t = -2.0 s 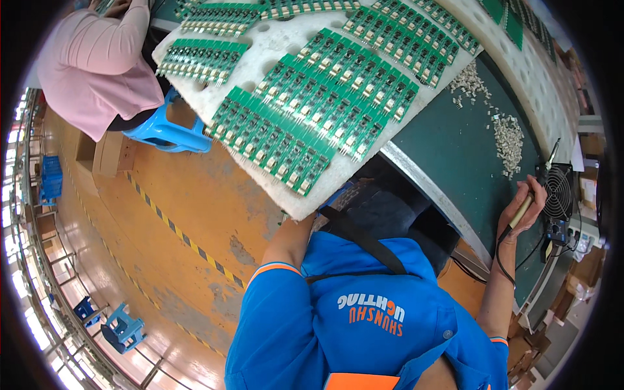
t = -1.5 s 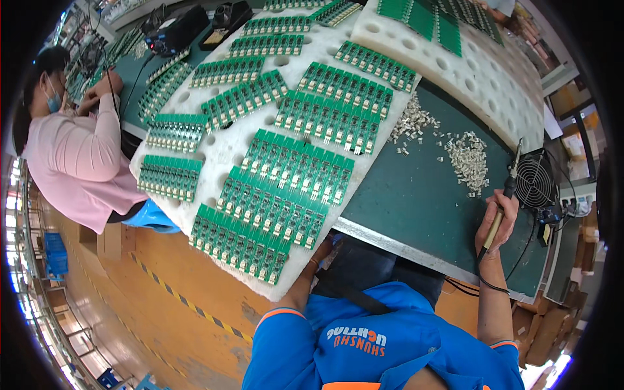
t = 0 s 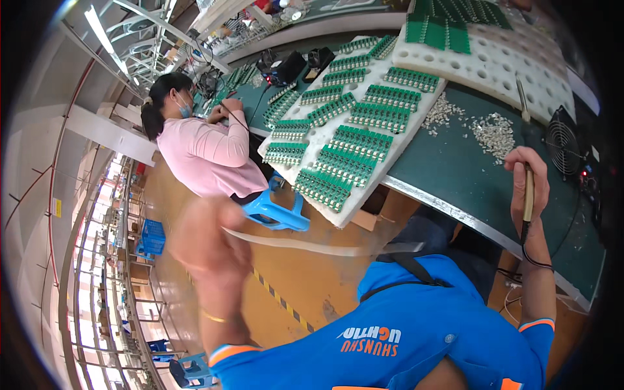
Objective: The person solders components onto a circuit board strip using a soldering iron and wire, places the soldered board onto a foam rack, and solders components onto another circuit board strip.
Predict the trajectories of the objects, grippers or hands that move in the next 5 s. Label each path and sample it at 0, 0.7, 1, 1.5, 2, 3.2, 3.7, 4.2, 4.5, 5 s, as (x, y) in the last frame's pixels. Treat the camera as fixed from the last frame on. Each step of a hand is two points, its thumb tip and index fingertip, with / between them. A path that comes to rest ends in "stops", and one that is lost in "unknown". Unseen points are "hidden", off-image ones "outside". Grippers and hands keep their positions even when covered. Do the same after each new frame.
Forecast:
soldering iron: (528, 161) (539, 158) (526, 155) (526, 147) (539, 169) (566, 209) (553, 197) (553, 217) stops
thin solder wire: (293, 246) (306, 264) (309, 266) (305, 221) hidden (454, 224) (383, 202) (254, 77) hidden hidden
green circuit board strip: (285, 153) (285, 153) (285, 153) (286, 151) (278, 144) (474, 173) (457, 188) (461, 182) stops
left hand: (235, 212)/(230, 214) (104, 102)/(119, 105) (240, 165)/(248, 165) (263, 154)/(264, 165) (245, 149)/(247, 154) (456, 194)/(467, 188) (429, 224)/(442, 214) (253, 91)/(257, 94) (270, 126)/(264, 139) (276, 127)/(272, 134)
right hand: (520, 163)/(523, 149) (526, 165)/(525, 145) (517, 163)/(516, 144) (516, 156)/(517, 139) (528, 177)/(529, 160) (553, 221)/(560, 208) (539, 211)/(547, 198) (543, 224)/(545, 211) stops

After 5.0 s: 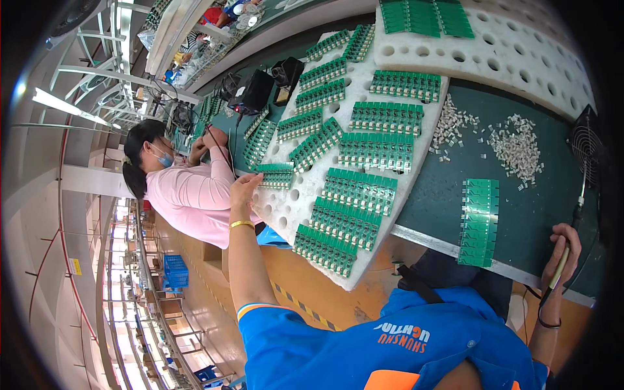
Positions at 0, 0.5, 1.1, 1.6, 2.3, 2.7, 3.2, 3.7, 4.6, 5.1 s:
soldering iron: (571, 232) (572, 228) (572, 229) (570, 226) (573, 235) (584, 248) (588, 258) (589, 256) (582, 255) (583, 251)
thin solder wire: hidden hidden hidden hidden hidden (458, 328) (437, 279) (442, 281) hidden hidden
green circuit board strip: (273, 175) (274, 178) (275, 177) (267, 178) (205, 262) (527, 278) (531, 241) (521, 239) stops
left hand: (260, 170)/(258, 178) (262, 178)/(254, 184) (265, 176)/(258, 171) (247, 179)/(240, 179) (167, 268)/(161, 261) (453, 276)/(470, 272) (509, 268)/(523, 267) (503, 278)/(511, 271) (183, 191)/(183, 185) (298, 149)/(291, 160)
right hand: (561, 240)/(566, 225) (561, 241)/(567, 225) (561, 239)/(565, 223) (560, 238)/(564, 222) (562, 242)/(564, 231) (571, 252)/(578, 239) (576, 263)/(583, 252) (576, 262)/(584, 251) (577, 250)/(581, 237) (573, 253)/(579, 241)

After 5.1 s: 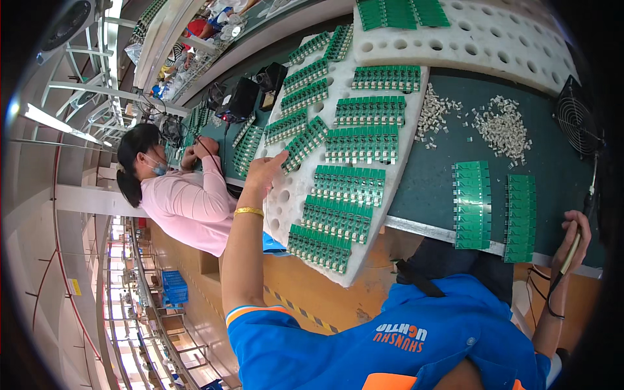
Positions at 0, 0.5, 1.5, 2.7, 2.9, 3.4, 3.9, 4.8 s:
soldering iron: (583, 222) (583, 227) (583, 227) (583, 227) (591, 242) (590, 246) (588, 248) (573, 258)
thin solder wire: hidden hidden hidden hidden hidden (589, 220) (564, 283) (546, 285)
green circuit board strip: (304, 143) (298, 142) (289, 161) (337, 277) (494, 248) (575, 188) (564, 214) (551, 216)
left hand: (286, 151)/(280, 162) (267, 151)/(263, 159) (262, 166)/(254, 174) (252, 247)/(256, 239) (449, 201)/(436, 193) (572, 194)/(576, 185) (555, 246)/(568, 238) (539, 266)/(549, 262)
right hand: (572, 226)/(577, 212) (573, 230)/(578, 216) (572, 229)/(577, 214) (572, 231)/(580, 220) (578, 245)/(588, 235) (578, 252)/(586, 241) (574, 258)/(582, 246) (559, 261)/(567, 258)

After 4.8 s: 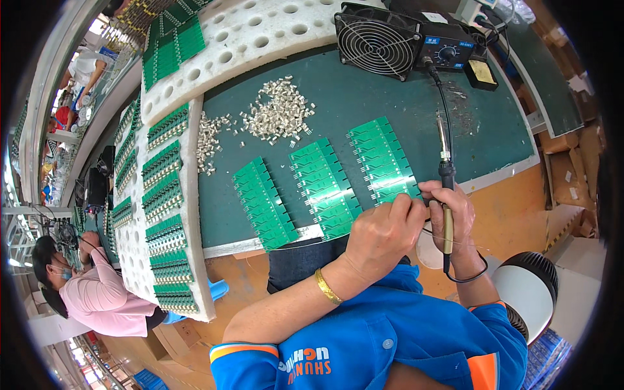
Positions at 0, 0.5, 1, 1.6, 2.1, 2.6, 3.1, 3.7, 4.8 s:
soldering iron: (447, 185) (463, 178) (369, 226) (277, 222) (260, 191) (268, 192) (273, 199) (274, 200) (269, 204)
thin solder wire: (424, 231) (432, 237) (313, 286) (271, 271) (229, 197) (235, 188) (235, 192) (237, 192) hidden
left hand: (402, 217)/(411, 208) (409, 227)/(406, 216) (301, 262)/(306, 256) (280, 279)/(275, 272) (227, 210)/(223, 203) (231, 202)/(226, 201) (233, 204)/(227, 201) (236, 202)/(230, 200) unknown
right hand: (428, 198)/(434, 191) (442, 200)/(451, 187) (351, 299)/(357, 276) (283, 264)/(252, 251) (259, 244)/(277, 184) (264, 213)/(265, 193) (276, 215)/(262, 202) (279, 215)/(261, 202) (269, 224)/(266, 207)

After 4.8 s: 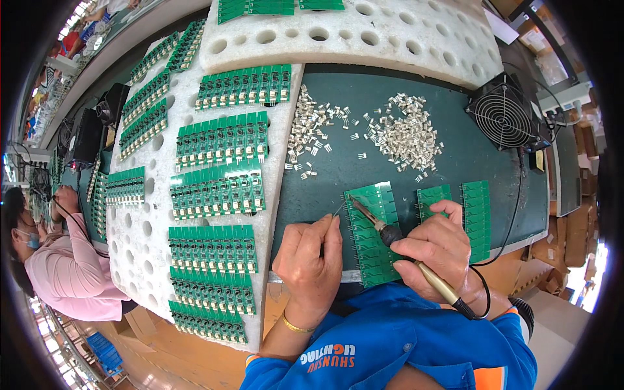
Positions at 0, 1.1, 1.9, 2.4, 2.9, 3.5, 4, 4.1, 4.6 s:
soldering iron: (401, 244) (408, 249) (402, 251) (401, 251) (401, 252) (401, 258) stops
right hand: (393, 264)/(399, 247) (398, 272)/(404, 255) (393, 271)/(399, 255) (391, 273)/(398, 255) (392, 274)/(398, 256) (393, 279)/(398, 262) unknown

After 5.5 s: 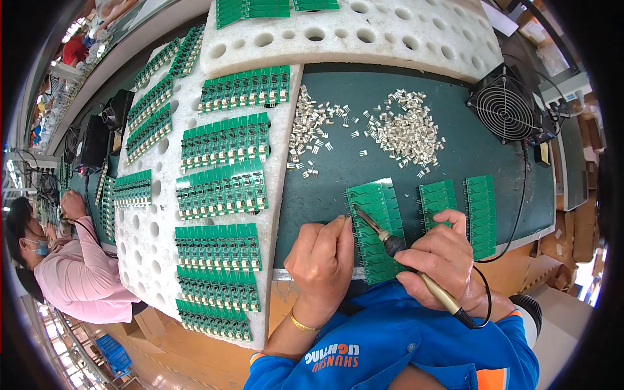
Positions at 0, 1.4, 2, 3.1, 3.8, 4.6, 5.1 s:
soldering iron: hidden (423, 265) (422, 264) (408, 257) stops
thin solder wire: (349, 214) (341, 224) (340, 225) (344, 223) (347, 226) stops
left hand: (343, 221)/(341, 219) (337, 232)/(329, 240) (338, 234)/(330, 241) (341, 234)/(338, 237) (345, 237)/(341, 236) unknown

